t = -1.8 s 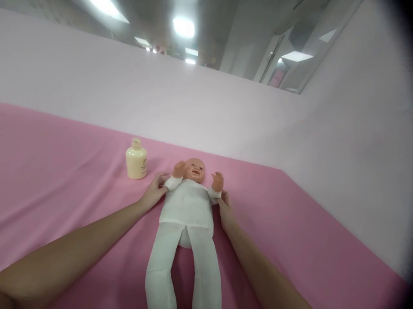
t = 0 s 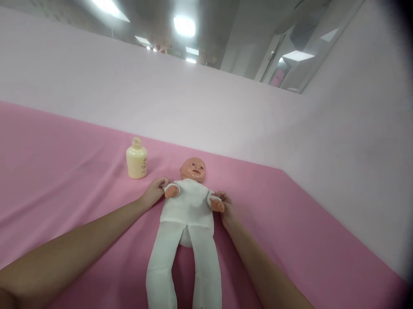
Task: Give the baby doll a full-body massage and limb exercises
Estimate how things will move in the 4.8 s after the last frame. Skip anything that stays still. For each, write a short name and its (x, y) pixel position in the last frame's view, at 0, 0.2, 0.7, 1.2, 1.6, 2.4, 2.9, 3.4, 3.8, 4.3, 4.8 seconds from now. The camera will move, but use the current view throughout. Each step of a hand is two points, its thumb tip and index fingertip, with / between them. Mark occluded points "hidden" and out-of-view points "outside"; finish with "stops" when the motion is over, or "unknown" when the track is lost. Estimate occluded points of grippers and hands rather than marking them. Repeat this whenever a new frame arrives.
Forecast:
left hand: (171, 190)/(165, 187) (172, 187)/(167, 184) (171, 183)/(170, 176) (171, 184)/(172, 174) (171, 185)/(170, 171) (168, 188)/(172, 179) (171, 182)/(169, 171) (171, 183)/(174, 175) (173, 185)/(173, 175) (173, 184)/(168, 171) (173, 190)/(174, 181)
right hand: (214, 197)/(216, 196) (215, 196)/(215, 192) (218, 193)/(219, 188) (217, 194)/(218, 188) (215, 196)/(219, 187) (214, 196)/(216, 193) (218, 192)/(220, 186) (216, 193)/(214, 188) (215, 196)/(213, 189) (216, 193)/(217, 186) (213, 197)/(214, 193)

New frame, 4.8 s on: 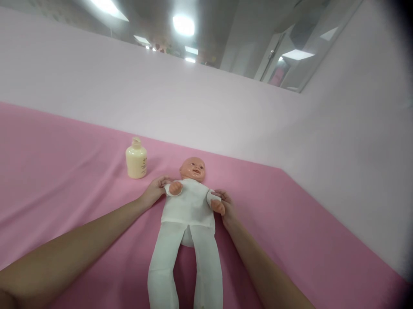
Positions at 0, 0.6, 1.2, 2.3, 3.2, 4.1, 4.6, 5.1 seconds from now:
left hand: (173, 189)/(174, 181) (172, 182)/(171, 177) (173, 184)/(173, 173) (172, 190)/(174, 183) (173, 181)/(173, 177) (172, 183)/(174, 176) (171, 190)/(175, 183) (171, 187)/(177, 181)
right hand: (214, 196)/(215, 192) (217, 193)/(219, 184) (213, 195)/(213, 191) (213, 199)/(218, 195) (216, 192)/(217, 184) (216, 193)/(218, 184) (214, 199)/(217, 190) (215, 196)/(215, 189)

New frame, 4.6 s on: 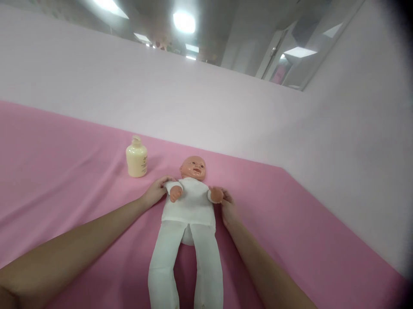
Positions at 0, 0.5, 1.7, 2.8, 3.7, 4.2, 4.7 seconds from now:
left hand: (172, 188)/(176, 182) (172, 186)/(177, 180) (172, 181)/(172, 175) (172, 185)/(173, 174) (171, 182)/(174, 174) (173, 184)/(168, 167) (168, 189)/(175, 179)

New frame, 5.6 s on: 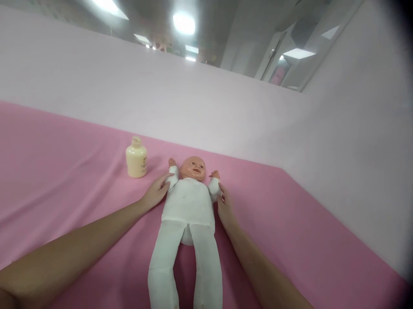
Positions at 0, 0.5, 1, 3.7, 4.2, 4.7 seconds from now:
left hand: (170, 182)/(174, 175) (171, 182)/(170, 170) (176, 193)/(182, 186) (178, 189)/(180, 181) (168, 177)/(162, 164) (176, 185)/(174, 172)
right hand: (217, 192)/(217, 184) (215, 194)/(215, 184) (210, 198)/(209, 193) (231, 259)/(182, 250) unknown

